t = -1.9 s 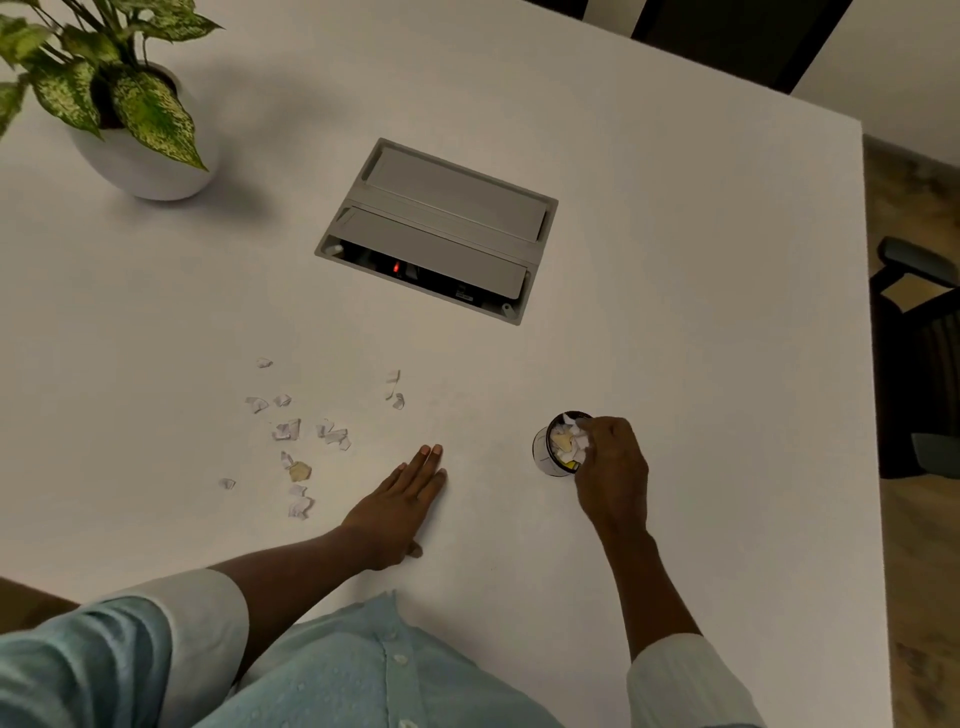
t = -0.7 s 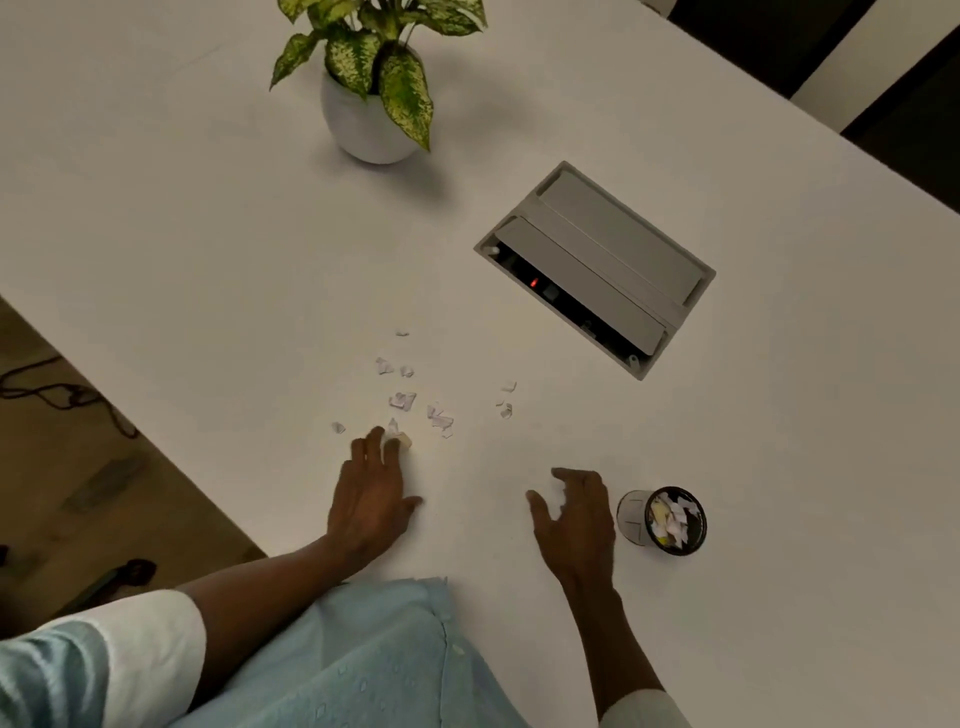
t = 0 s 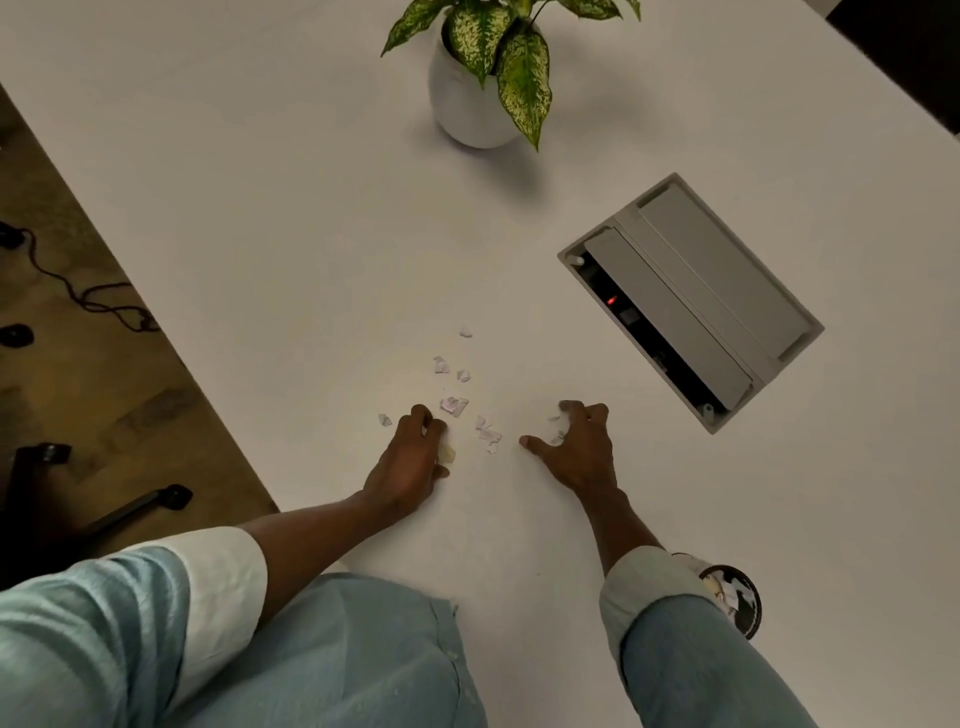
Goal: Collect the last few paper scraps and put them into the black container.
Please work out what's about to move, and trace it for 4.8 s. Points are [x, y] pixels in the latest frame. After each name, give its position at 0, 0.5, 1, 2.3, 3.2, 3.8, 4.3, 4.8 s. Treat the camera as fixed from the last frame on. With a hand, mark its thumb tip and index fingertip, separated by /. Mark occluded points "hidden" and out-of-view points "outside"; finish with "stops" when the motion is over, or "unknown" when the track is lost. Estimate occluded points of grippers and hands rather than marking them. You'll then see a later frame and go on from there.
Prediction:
yellowish paper scrap: [447, 453] [448, 456] hidden hidden [669, 562] hidden hidden [635, 599]
bunch of white paper scraps: [489, 434] [482, 433] [505, 468] [747, 620] hidden hidden hidden hidden
left hand: [445, 442]/[444, 437] [457, 458]/[462, 465] [438, 461]/[440, 464] [737, 609]/[745, 593] [498, 584]/[546, 544] [501, 507]/[517, 480] [486, 484]/[502, 488] [497, 499]/[506, 493]
right hand: [521, 441]/[558, 411] [472, 446]/[481, 423] [503, 470]/[501, 466] [785, 654]/[775, 625] [689, 612]/[714, 593] [636, 572]/[647, 536] [615, 598]/[618, 578] [637, 614]/[635, 607]

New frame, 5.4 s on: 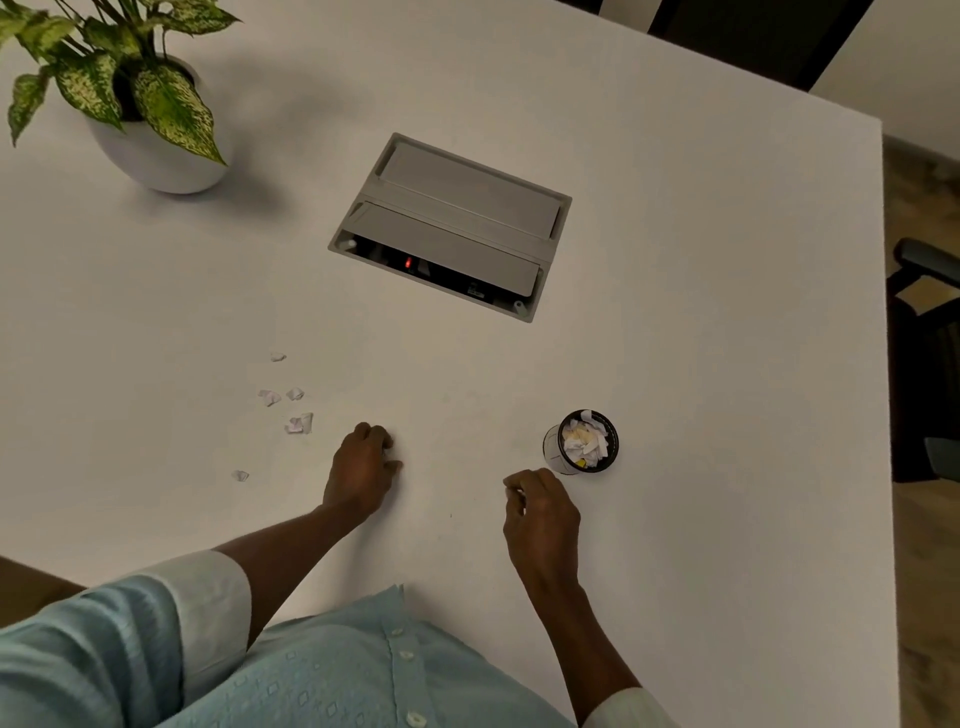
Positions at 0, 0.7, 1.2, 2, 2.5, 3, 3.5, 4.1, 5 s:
crumpled white paper scraps: [269, 398] [269, 398] [269, 398] [269, 398] [269, 398] [269, 398] [274, 394] [280, 418] [280, 420]
bunch of crumpled white paper scraps: [298, 425] [298, 425] [298, 425] [298, 425] [298, 425] [298, 425] [299, 416] [275, 374] [330, 423]
left hand: [393, 464]/[386, 454] [565, 434]/[568, 431] [493, 449]/[495, 443] [425, 506]/[426, 463] [267, 504]/[239, 479] [239, 469]/[234, 431] [278, 395]/[274, 389] [257, 423]/[262, 419] [252, 443]/[263, 425]
right hand: [514, 489]/[510, 488] [610, 440]/[607, 435] [579, 464]/[598, 430] [558, 463]/[583, 441] [416, 463]/[420, 438] [292, 464]/[327, 408] [284, 420]/[292, 371] [290, 384]/[280, 373] [282, 369]/[275, 374]

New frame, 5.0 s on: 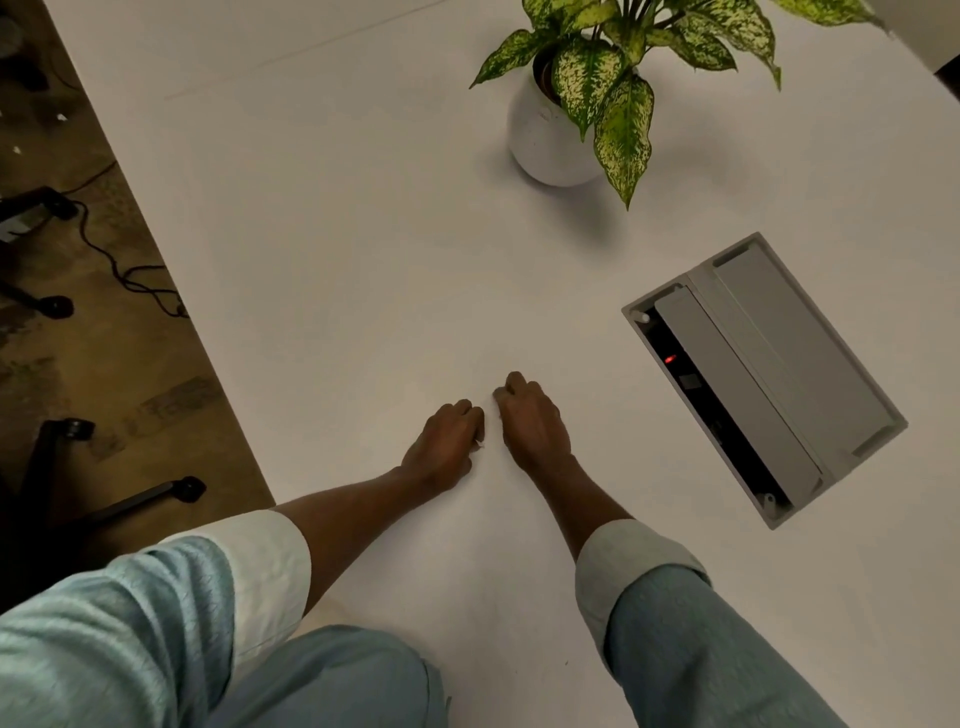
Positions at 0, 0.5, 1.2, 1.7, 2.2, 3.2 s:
crumpled white paper scraps: [480, 443] [482, 507] [740, 696] outside hidden hidden
bunch of crumpled white paper scraps: [521, 484] [532, 536] outside outside hidden hidden
left hand: [451, 452]/[470, 445] [469, 508]/[477, 510] [738, 702]/[749, 709] outside/[812, 727] [603, 692]/[654, 621] [559, 620]/[588, 566]
right hand: [519, 407]/[509, 404] [533, 543]/[529, 538] outside outside outside outside

